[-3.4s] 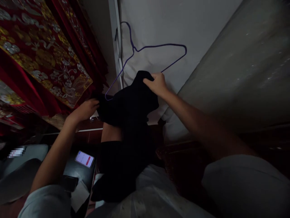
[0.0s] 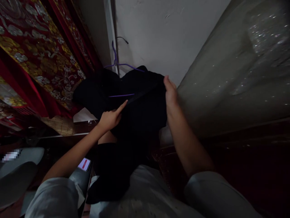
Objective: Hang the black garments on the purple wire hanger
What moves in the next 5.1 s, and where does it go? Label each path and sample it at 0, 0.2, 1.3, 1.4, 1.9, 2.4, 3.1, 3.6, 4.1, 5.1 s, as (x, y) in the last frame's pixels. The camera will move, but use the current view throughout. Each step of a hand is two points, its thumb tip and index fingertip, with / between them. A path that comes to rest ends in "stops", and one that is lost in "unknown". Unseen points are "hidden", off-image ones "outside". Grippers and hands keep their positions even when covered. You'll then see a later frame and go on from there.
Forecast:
black garment: (134, 112) (134, 112) (128, 106) (126, 105) (132, 105) (127, 110) (133, 113) (130, 115) (126, 107) (129, 119)
left hand: (119, 114)/(124, 100) (121, 114)/(119, 113) (122, 122)/(121, 121) (122, 122)/(122, 121) (131, 111)/(131, 105) (123, 81)/(124, 83) (125, 84)/(125, 84) (116, 74)/(115, 80) (102, 115)/(105, 120) (109, 124)/(107, 123)

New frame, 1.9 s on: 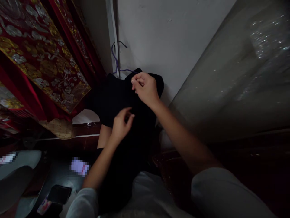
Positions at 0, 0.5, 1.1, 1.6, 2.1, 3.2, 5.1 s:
black garment: (134, 109) (128, 114) (134, 117) (131, 119) (127, 111) (130, 123) (134, 111)
left hand: (132, 115)/(133, 109) (124, 84)/(125, 87) (126, 87)/(126, 88) (117, 78)/(117, 84) (102, 118)/(105, 124) (109, 128)/(107, 127) (101, 82)/(98, 82)
right hand: (129, 79)/(130, 82) (128, 87)/(127, 87) (128, 88)/(129, 90) (124, 94)/(129, 100) (126, 123)/(129, 130) unknown

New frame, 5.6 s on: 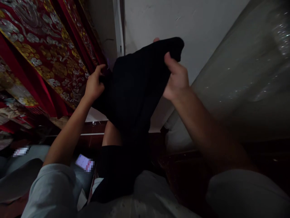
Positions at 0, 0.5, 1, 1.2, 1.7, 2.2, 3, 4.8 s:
black garment: (134, 94) (118, 136) (121, 133) (128, 121) (131, 113) (130, 109) (131, 106) (140, 112)
purple wire hanger: (109, 68) (99, 102) (112, 101) (133, 82) (123, 70) (126, 74) stops
left hand: (104, 82)/(107, 72) (110, 95)/(113, 95) (114, 103)/(109, 93) (94, 94)/(92, 88) (119, 101)/(115, 104) (115, 120)/(117, 125) (130, 127)/(131, 129) (109, 117)/(111, 119)
right hand: (164, 58)/(149, 47) (128, 116)/(127, 93) (136, 110)/(133, 93) (149, 101)/(154, 81) (144, 95)/(147, 70) (124, 122)/(128, 126) (132, 117)/(131, 121) (124, 126)/(124, 133)

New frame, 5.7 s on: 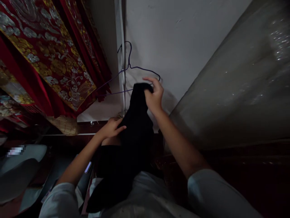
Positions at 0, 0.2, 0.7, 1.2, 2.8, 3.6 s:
black garment: (136, 124) (131, 123) (133, 117) (130, 119) (137, 107) (129, 110)
purple wire hanger: (128, 73) (128, 73) (128, 73) (128, 73) (127, 68) (96, 57)
right hand: (143, 92)/(138, 84) (135, 89)/(132, 91) (151, 92)/(157, 97) (154, 93)/(157, 96) unknown

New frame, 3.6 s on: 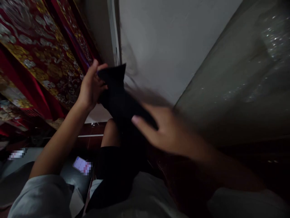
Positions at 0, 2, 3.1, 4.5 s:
black garment: (125, 112) (130, 111) (132, 110) (129, 113)
purple wire hanger: (90, 64) (117, 80) stops
left hand: (98, 69)/(107, 71) (123, 124)/(121, 125) (133, 132)/(134, 132) (121, 77)/(120, 81)
right hand: (134, 119)/(125, 107) (151, 83)/(158, 77) (135, 129)/(136, 133) (127, 98)/(130, 101)

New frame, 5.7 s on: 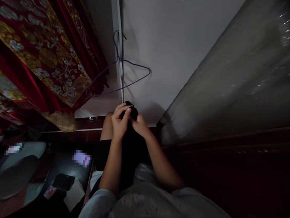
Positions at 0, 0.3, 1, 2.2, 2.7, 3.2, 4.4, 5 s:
black garment: (130, 136) (140, 124) (129, 112) (138, 96) (131, 100) (130, 94) (124, 121) (136, 103)
purple wire hanger: (119, 68) (119, 68) (124, 61) (121, 56) (116, 61) (107, 54) (110, 87) (141, 44)
left hand: (129, 108)/(130, 105) (134, 118)/(129, 124) (97, 105)/(99, 109) (103, 72)/(103, 66) (92, 66)/(93, 70) (100, 54)/(95, 55) (112, 88)/(107, 93) (107, 77)/(104, 62)
right hand: (125, 116)/(125, 113) (141, 101)/(143, 103) (140, 83)/(144, 84) unknown

